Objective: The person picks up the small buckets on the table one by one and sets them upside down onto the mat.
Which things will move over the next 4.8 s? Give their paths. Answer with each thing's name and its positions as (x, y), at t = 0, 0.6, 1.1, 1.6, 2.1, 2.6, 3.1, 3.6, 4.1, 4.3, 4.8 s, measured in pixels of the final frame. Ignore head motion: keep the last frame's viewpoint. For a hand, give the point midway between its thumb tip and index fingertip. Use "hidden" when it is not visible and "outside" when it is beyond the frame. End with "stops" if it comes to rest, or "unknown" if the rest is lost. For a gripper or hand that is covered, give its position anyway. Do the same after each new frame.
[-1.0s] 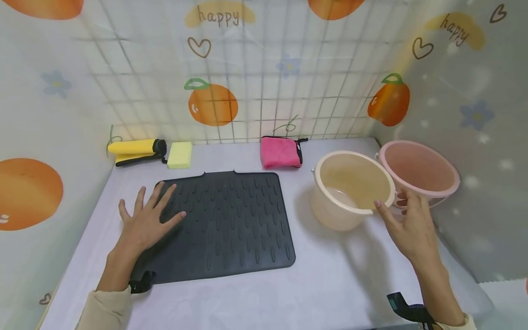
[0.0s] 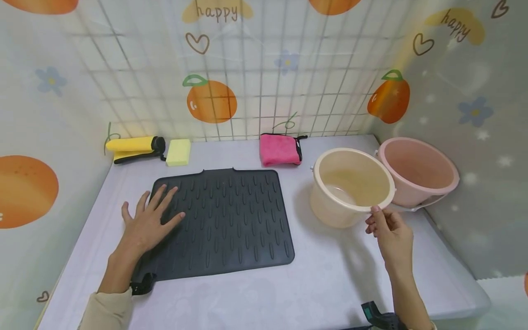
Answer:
cream plastic bucket: (349, 188) (349, 188) (350, 187) (332, 187) (327, 184) (324, 182) (317, 186) (314, 187) (304, 185) (297, 182) (261, 178)
left hand: (177, 200) (184, 200) (188, 199) (188, 198) (199, 195) (238, 187) (291, 194) (312, 191) (302, 187) (290, 184) (254, 177)
right hand: (369, 209) (367, 207) (364, 207) (368, 191) (367, 190) (362, 196) (352, 200) (342, 202) (334, 202) (335, 198) (323, 198)

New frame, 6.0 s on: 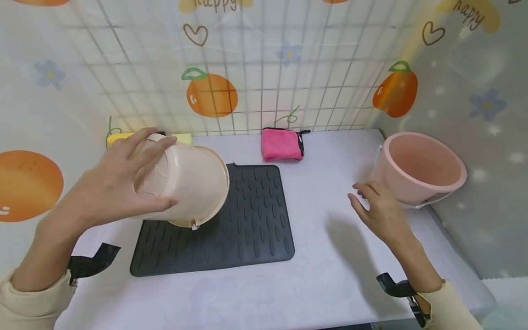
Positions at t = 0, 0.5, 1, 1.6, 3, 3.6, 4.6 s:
cream plastic bucket: (182, 182) (160, 181) (143, 187) (176, 191) (174, 202) (170, 199) (170, 199)
left hand: (174, 171) (152, 170) (142, 171) (185, 181) (190, 183) (206, 175) (234, 177)
right hand: (350, 192) (358, 192) (366, 188) (384, 183) (399, 178) (405, 179) (404, 179)

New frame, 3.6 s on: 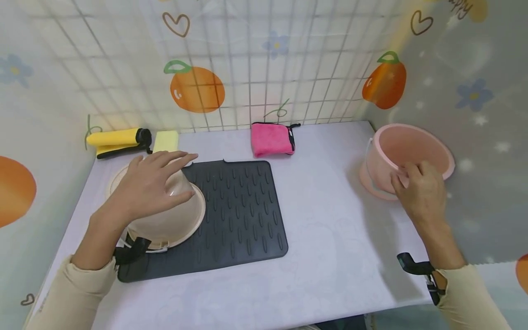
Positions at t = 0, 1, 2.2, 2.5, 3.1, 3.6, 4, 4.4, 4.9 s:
pink plastic bucket: (407, 161) (407, 161) (356, 154) (347, 155) (327, 160) (311, 168) (300, 175) (294, 178) (275, 186)
left hand: (194, 174) (223, 176) unknown
right hand: (396, 171) (395, 172) (395, 153) (388, 156) (366, 164) (347, 174) (334, 183) (324, 186) (303, 199)

